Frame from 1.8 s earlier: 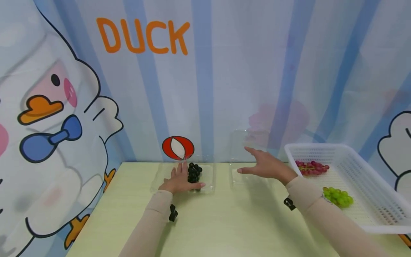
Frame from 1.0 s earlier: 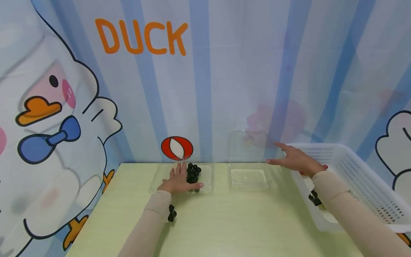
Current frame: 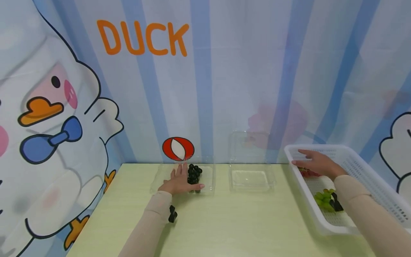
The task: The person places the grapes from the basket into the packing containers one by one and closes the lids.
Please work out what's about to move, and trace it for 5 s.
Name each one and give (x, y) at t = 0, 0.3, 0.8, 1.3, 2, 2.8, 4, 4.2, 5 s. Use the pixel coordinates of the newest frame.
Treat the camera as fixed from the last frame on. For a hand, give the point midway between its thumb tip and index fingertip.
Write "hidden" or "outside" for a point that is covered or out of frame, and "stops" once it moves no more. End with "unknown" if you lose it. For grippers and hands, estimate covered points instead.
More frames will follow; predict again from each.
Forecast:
right hand: (288, 154) (290, 155) (295, 160) (296, 166) (298, 169) (298, 173) stops

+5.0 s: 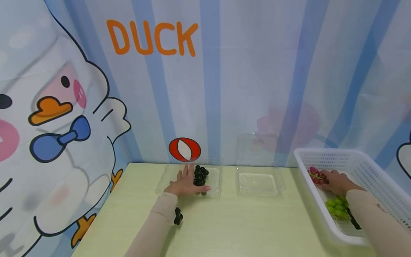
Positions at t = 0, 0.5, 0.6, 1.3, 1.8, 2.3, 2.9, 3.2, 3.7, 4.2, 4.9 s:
bunch of red grapes: (320, 177) (320, 177) (320, 177) (319, 177) (319, 177) (322, 177) (322, 176) (324, 176) (327, 174) (328, 168) (327, 167)

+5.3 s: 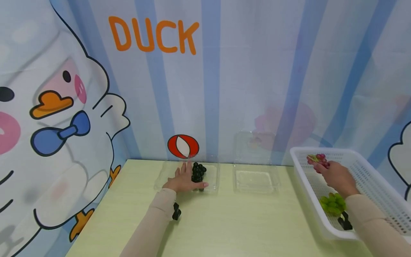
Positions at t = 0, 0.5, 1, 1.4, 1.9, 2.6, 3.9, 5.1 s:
bunch of red grapes: (320, 163) (316, 160) (309, 157) (303, 154) (300, 149) (288, 148) (267, 154) (256, 159)
right hand: (309, 168) (306, 163) (299, 160) (295, 156) (292, 153) (279, 152) (261, 156) (247, 156)

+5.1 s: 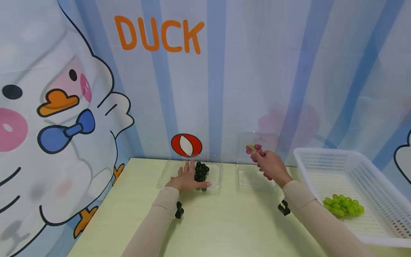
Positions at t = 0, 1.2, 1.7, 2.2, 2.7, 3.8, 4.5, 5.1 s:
bunch of red grapes: (259, 158) (242, 163) (234, 160) (228, 163) (223, 164) (216, 163) (213, 165) (210, 168)
right hand: (250, 155) (234, 157) (228, 154) (222, 156) (217, 158) (212, 157) (208, 161) (207, 165)

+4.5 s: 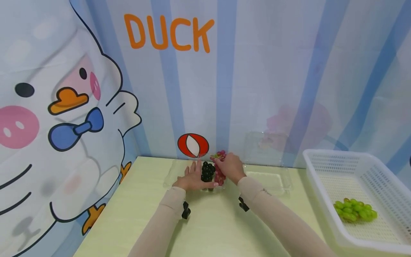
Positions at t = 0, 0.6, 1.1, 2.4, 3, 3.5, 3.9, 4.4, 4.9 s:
right hand: (215, 163) (213, 167) (211, 171) (217, 171) stops

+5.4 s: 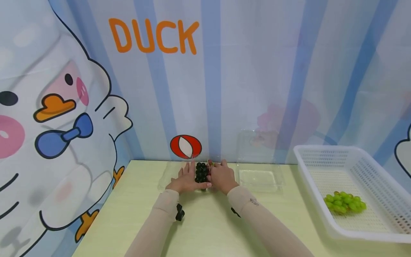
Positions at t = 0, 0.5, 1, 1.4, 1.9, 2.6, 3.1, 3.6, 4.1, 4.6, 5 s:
right hand: (210, 171) (210, 170) (209, 169) (209, 164) (212, 160) (217, 155) (220, 160) stops

